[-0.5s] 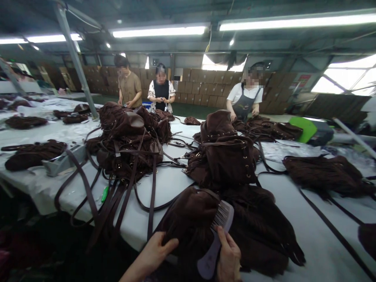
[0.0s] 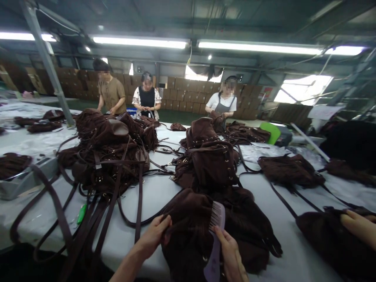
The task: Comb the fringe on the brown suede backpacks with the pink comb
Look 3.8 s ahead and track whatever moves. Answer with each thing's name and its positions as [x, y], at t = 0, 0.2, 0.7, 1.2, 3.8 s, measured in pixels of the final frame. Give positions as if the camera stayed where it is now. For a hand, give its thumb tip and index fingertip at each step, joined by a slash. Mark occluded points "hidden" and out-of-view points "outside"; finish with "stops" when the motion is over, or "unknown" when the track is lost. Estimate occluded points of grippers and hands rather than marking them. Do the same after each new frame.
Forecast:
pink comb: [216, 237] [234, 238] [177, 220] [172, 213] [183, 235]
brown suede fringed backpack: [189, 235] [193, 235] [194, 228] [187, 230] [173, 238]
left hand: [172, 213]/[171, 226] [169, 223]/[167, 233] [172, 221]/[169, 231] [158, 200]/[161, 200] [186, 215]/[184, 226]
right hand: [215, 225]/[212, 225] [228, 236]/[228, 240] [173, 236]/[180, 204] [174, 226]/[173, 209] [187, 234]/[185, 222]

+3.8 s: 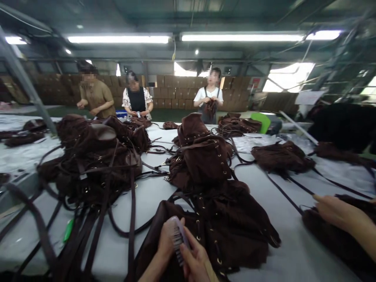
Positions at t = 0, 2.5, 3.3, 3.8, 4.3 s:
pink comb: [179, 239] [195, 220] [195, 236] [194, 228] [157, 230]
brown suede fringed backpack: [170, 243] [162, 243] [159, 244] [155, 240] [148, 250]
left hand: [182, 217]/[182, 228] [154, 193]/[156, 200] [161, 240]/[159, 243] [162, 206]/[161, 210] [170, 189]/[164, 196]
right hand: [183, 239]/[181, 224] [190, 220]/[192, 207] [194, 232]/[195, 227] [195, 229]/[197, 221] [161, 227]/[153, 215]

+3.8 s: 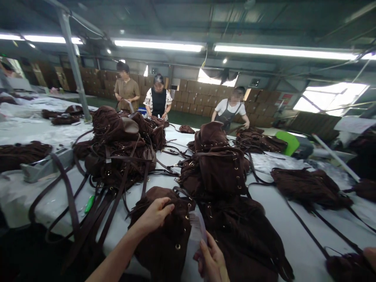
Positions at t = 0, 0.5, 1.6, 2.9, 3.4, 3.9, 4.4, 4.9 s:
pink comb: [200, 235] [167, 225] [202, 223] [172, 239] [207, 237] [191, 232] [178, 230] hidden
brown suede fringed backpack: [163, 235] [158, 242] [165, 242] hidden [166, 235] [165, 236] [167, 229] [169, 238]
left hand: [174, 205]/[171, 209] [184, 191]/[177, 196] [183, 198]/[178, 207] unknown
right hand: [202, 236]/[202, 230] [171, 224]/[164, 211] [200, 221]/[200, 211] [175, 241]/[168, 226] [206, 228]/[203, 230] [194, 232]/[191, 231] [182, 230]/[181, 238] unknown

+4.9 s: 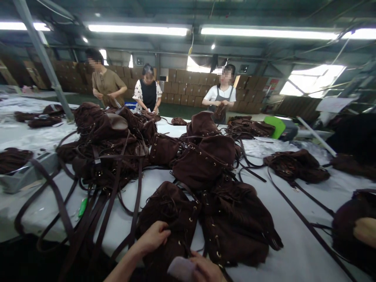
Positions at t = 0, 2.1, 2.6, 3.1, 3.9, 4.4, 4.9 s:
pink comb: hidden hidden [183, 223] [189, 248] [191, 203] [186, 211] [186, 223]
brown suede fringed backpack: [169, 227] [158, 223] [161, 221] [162, 210] [167, 219] stops
left hand: [169, 229]/[169, 235] [183, 207]/[182, 190] [184, 203]/[185, 207] [183, 195]/[185, 195] [172, 174]/[171, 169] unknown

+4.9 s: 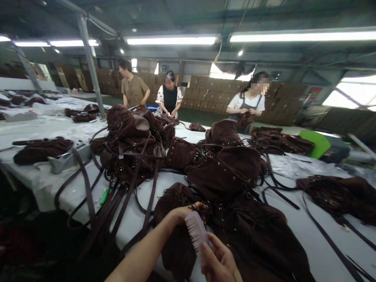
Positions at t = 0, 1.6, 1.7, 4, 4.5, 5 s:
pink comb: [199, 237] [148, 229] [148, 229] hidden [183, 239] [193, 234]
left hand: [202, 212]/[201, 203] [152, 229]/[151, 241] [153, 228]/[151, 240] unknown
right hand: [205, 237]/[197, 231] [154, 238]/[149, 226] [153, 238]/[148, 229] unknown

